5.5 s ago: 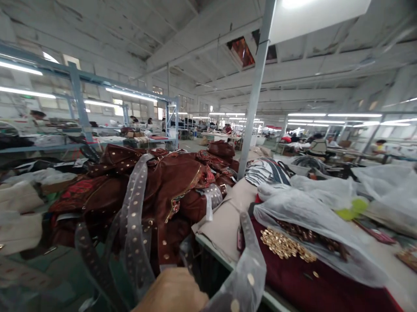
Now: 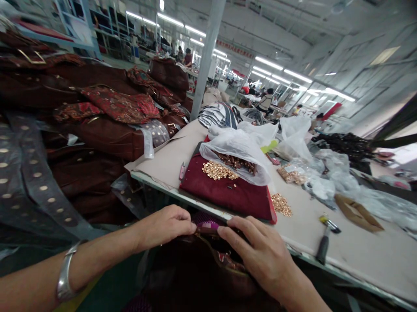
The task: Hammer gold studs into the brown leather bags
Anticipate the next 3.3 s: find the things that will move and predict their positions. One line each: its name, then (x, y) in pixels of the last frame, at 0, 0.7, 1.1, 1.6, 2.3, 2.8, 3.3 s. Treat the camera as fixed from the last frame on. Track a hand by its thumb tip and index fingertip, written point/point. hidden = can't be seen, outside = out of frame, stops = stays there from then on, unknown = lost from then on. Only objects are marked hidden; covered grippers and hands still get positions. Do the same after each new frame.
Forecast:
brown leather bag with studded strap: (199, 273) (208, 259) (212, 237) (236, 225) (234, 228) (228, 237) (230, 233)
yellow-tipped mallet with black handle: (325, 238) (325, 238) (325, 238) (325, 238) (318, 232) (296, 219) (314, 232)
left hand: (196, 229)/(183, 236) (198, 219)/(176, 222) (210, 200)/(211, 186) (228, 207)/(239, 200) (225, 211)/(242, 205) (228, 217)/(241, 206) (232, 216)/(240, 207)
right hand: (233, 242)/(221, 231) (246, 248)/(242, 242) (229, 221)/(234, 231) (257, 207)/(252, 201) (322, 250)/(323, 243) (286, 259)/(285, 231) (314, 250)/(320, 244)

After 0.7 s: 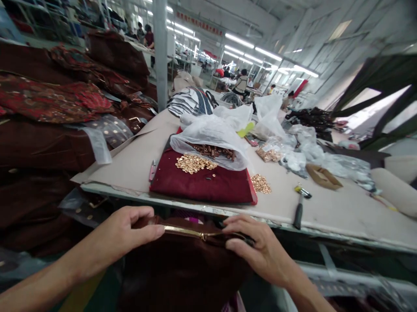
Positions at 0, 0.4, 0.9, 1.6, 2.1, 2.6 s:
brown leather bag with studded strap: (182, 269) (189, 239) (217, 217) (216, 220) (211, 230) (212, 226)
yellow-tipped mallet with black handle: (300, 206) (300, 206) (300, 206) (293, 204) (272, 199) (290, 204)
left hand: (167, 227)/(142, 236) (178, 201)/(179, 185) (207, 200)/(218, 190) (206, 205)/(222, 195) (210, 210)/(222, 196) (213, 208)/(221, 197)
right hand: (225, 243)/(220, 237) (208, 217)/(213, 225) (237, 194)/(232, 189) (297, 219)/(298, 212) (266, 239)/(263, 213) (291, 222)/(296, 214)

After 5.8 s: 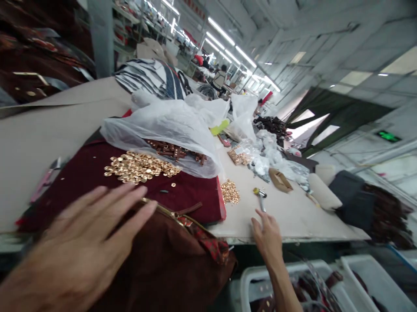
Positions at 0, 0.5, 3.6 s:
yellow-tipped mallet with black handle: (262, 205) (267, 219) (267, 219)
right hand: (255, 219)/(255, 212) (230, 203)/(227, 206) (176, 190)/(172, 191)

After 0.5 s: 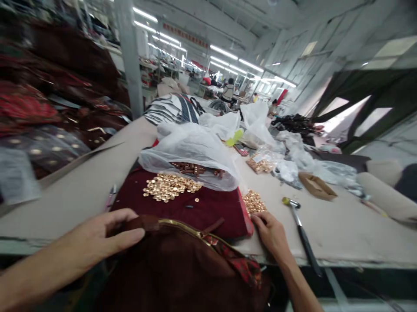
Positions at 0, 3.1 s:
right hand: (253, 216)/(251, 219) (198, 206)/(194, 207)

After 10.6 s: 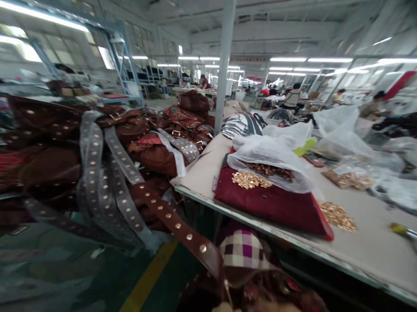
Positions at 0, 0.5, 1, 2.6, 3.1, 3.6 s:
brown leather bag with studded strap: hidden hidden (253, 234) (245, 238) (249, 267) (255, 275)

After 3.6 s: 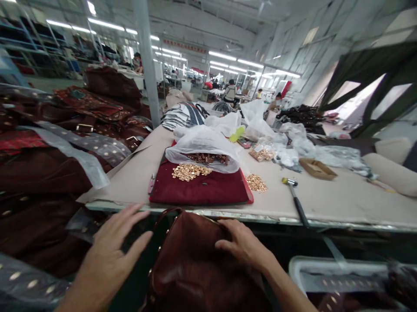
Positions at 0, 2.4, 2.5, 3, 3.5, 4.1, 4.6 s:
brown leather bag with studded strap: (199, 264) (197, 225) (196, 228) (204, 241) (198, 257) (194, 259) (192, 261)
brown leather zipper pull: hidden hidden hidden (220, 169) (199, 208) (187, 220) (186, 218)
brown leather zipper pull: hidden hidden hidden (221, 164) (212, 176) stops
left hand: (163, 234)/(160, 211) (170, 224)/(170, 226) (169, 225)/(167, 226) (178, 219)/(169, 220) (184, 207)/(174, 221) (186, 226)/(173, 225) (182, 228)/(174, 226)
right hand: (218, 242)/(217, 220) (206, 160)/(209, 159) (208, 161)/(211, 163) (221, 167)/(223, 173) (221, 214)/(209, 207) (209, 237)/(198, 225) (203, 237)/(192, 227)

